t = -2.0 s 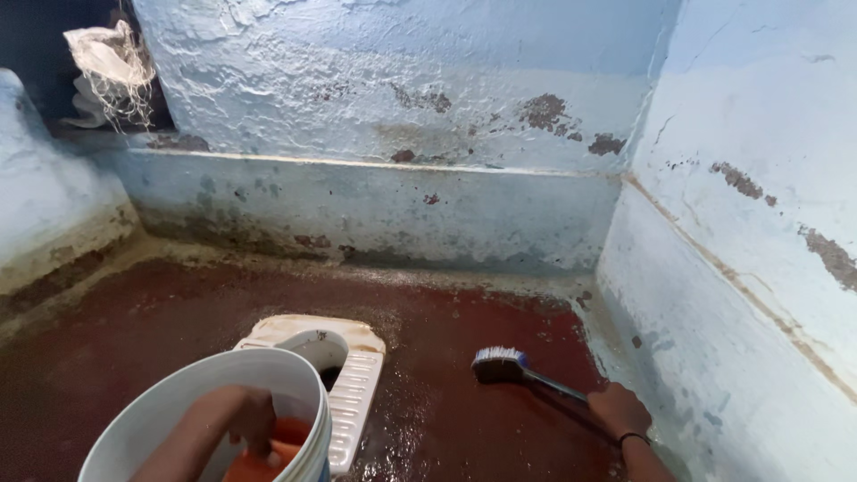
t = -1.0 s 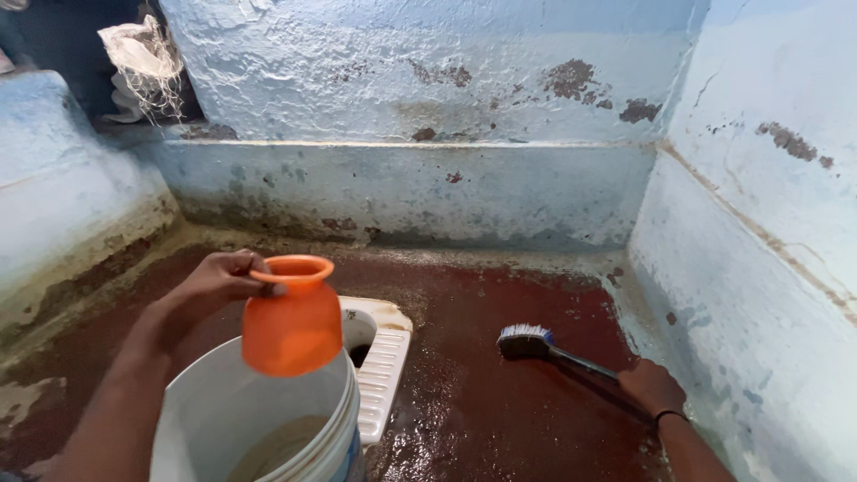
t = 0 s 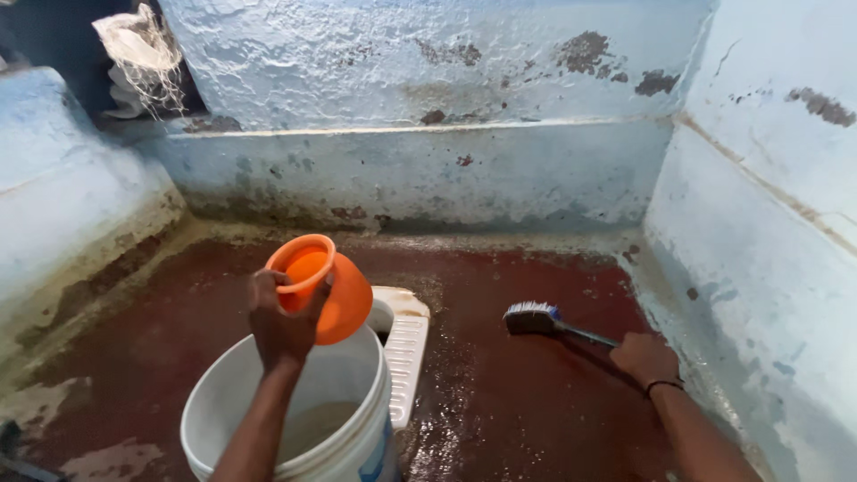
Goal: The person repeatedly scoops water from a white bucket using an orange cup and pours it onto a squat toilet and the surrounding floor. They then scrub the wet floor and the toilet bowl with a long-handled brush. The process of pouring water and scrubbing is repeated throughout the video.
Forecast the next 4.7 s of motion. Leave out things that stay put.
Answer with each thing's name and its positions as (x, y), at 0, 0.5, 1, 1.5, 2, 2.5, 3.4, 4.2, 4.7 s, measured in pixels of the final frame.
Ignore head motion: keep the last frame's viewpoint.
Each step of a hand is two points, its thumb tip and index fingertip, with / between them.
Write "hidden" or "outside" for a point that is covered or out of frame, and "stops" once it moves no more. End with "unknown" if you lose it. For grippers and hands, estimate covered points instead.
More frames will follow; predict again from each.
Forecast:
long-handled blue and white bristle brush: (568, 331) (464, 343) (541, 316) (441, 353) (521, 321) (542, 331) (455, 345) (499, 340) (418, 323)
right hand: (618, 355)/(624, 352) (496, 358)/(505, 366) (574, 338)/(584, 344) (482, 382)/(485, 381) (555, 344)/(567, 346) (589, 366)/(598, 360) (500, 373)/(509, 371) (529, 369)/(544, 359) (419, 353)/(420, 338)

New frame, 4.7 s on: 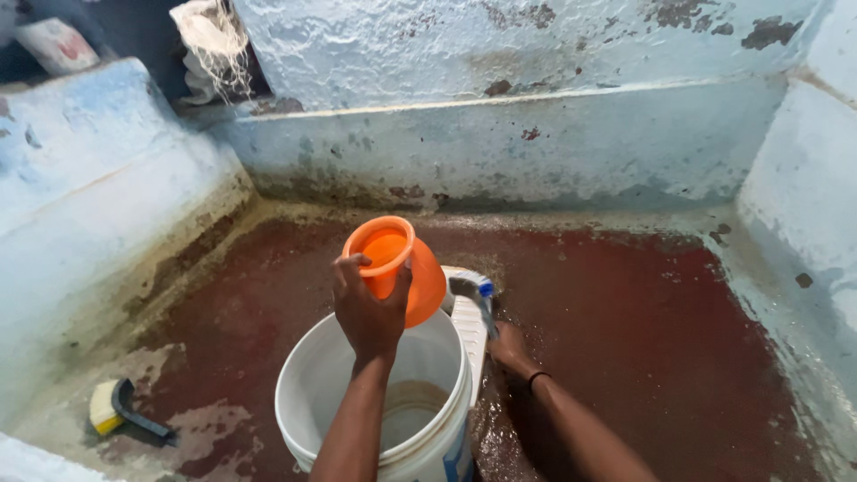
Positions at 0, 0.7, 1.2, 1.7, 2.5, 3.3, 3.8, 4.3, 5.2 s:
long-handled blue and white bristle brush: (487, 312) (516, 299) (520, 296) (539, 308) (556, 328) (624, 369) (523, 360) (664, 349) (679, 376)
right hand: (489, 343)/(489, 327) (523, 337)/(523, 322) (533, 340)/(529, 327) (579, 343)/(583, 338) (614, 363)/(613, 357) (728, 376)/(721, 374) (596, 368)/(597, 360) (750, 360)/(733, 339) (766, 386)/(740, 365)

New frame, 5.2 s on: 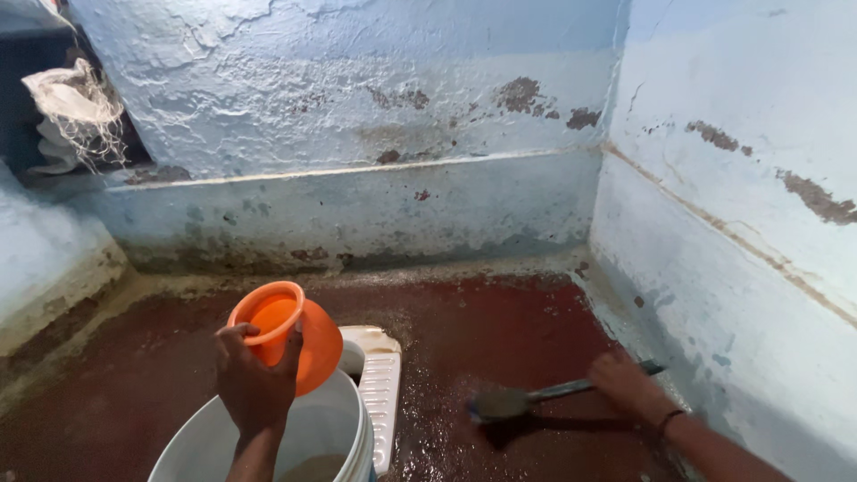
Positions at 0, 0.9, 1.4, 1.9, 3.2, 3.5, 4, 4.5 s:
long-handled blue and white bristle brush: (553, 392) (581, 415) (524, 478) (594, 404) (532, 356) (463, 372) (594, 355) (490, 400)
right hand: (611, 386)/(593, 373) (630, 399)/(613, 372) (570, 448)/(544, 431) (640, 379)/(624, 366) (564, 360)/(570, 355) (498, 374)/(502, 368) (634, 350)/(628, 334) (534, 393)/(530, 379)

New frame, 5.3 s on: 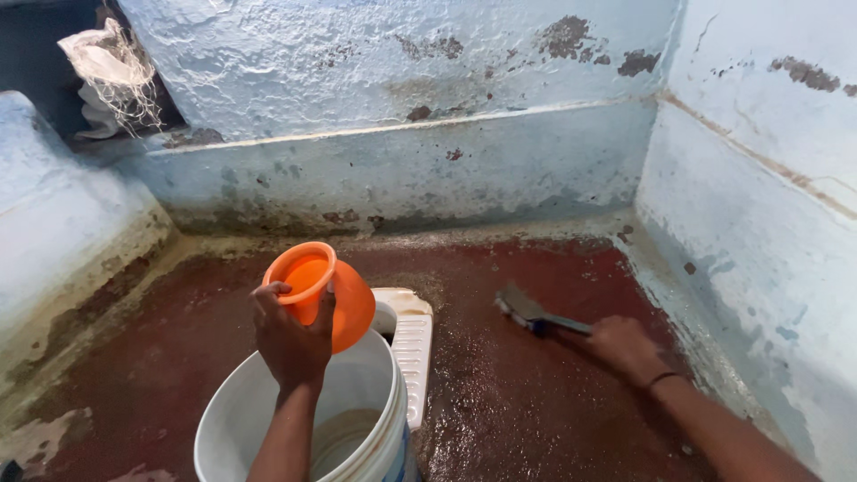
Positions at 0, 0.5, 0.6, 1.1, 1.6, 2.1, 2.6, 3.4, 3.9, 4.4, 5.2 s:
long-handled blue and white bristle brush: (557, 321) (494, 355) (518, 363) (584, 373) (491, 387) (605, 347) (471, 367) (566, 383) (503, 399) (618, 351) (534, 359)
right hand: (587, 340)/(600, 341) (547, 351)/(544, 344) (590, 341)/(585, 336) (656, 347)/(651, 343) (564, 377)/(556, 366) (685, 356)/(692, 351) (529, 374)/(531, 370) (640, 369)/(643, 366) (562, 374)/(560, 367) (675, 352)/(678, 345) (599, 371)/(595, 364)

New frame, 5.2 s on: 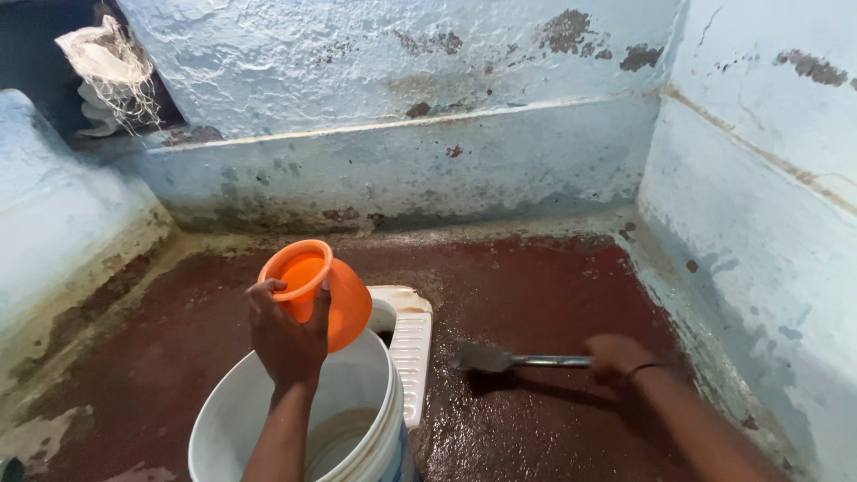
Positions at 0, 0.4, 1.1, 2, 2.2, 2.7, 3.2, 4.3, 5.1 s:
long-handled blue and white bristle brush: (533, 360) (615, 345) (498, 341) (486, 360) (442, 370) (624, 340) (520, 332) (508, 339) (621, 359)
right hand: (599, 374)/(595, 366) (683, 373)/(688, 374) (520, 359)/(527, 359) (543, 367)/(545, 362) (501, 369)/(499, 369) (689, 347)/(691, 343) (574, 339)/(569, 332) (568, 350)/(573, 349) (692, 363)/(708, 364)

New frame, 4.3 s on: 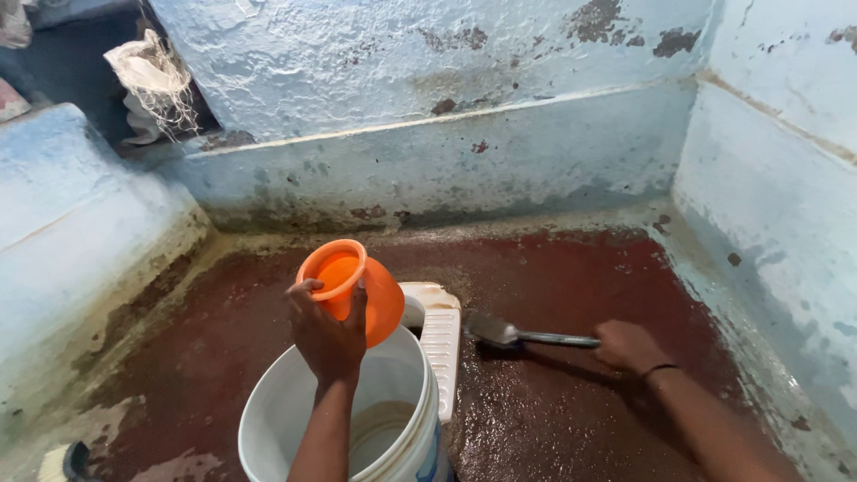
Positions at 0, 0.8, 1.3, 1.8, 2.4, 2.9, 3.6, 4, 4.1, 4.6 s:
long-handled blue and white bristle brush: (538, 337) (658, 358) (491, 367) (629, 358) (482, 364) (660, 360) (471, 364) (637, 362) (639, 361) (451, 379)
right hand: (601, 348)/(606, 347) (736, 362)/(754, 363) (552, 376)/(561, 370) (701, 362)/(712, 363) (543, 360)/(537, 357) (742, 359)/(738, 351) (531, 365)/(534, 361) (711, 359)/(709, 353) (716, 356)/(715, 351) (499, 387)/(502, 383)

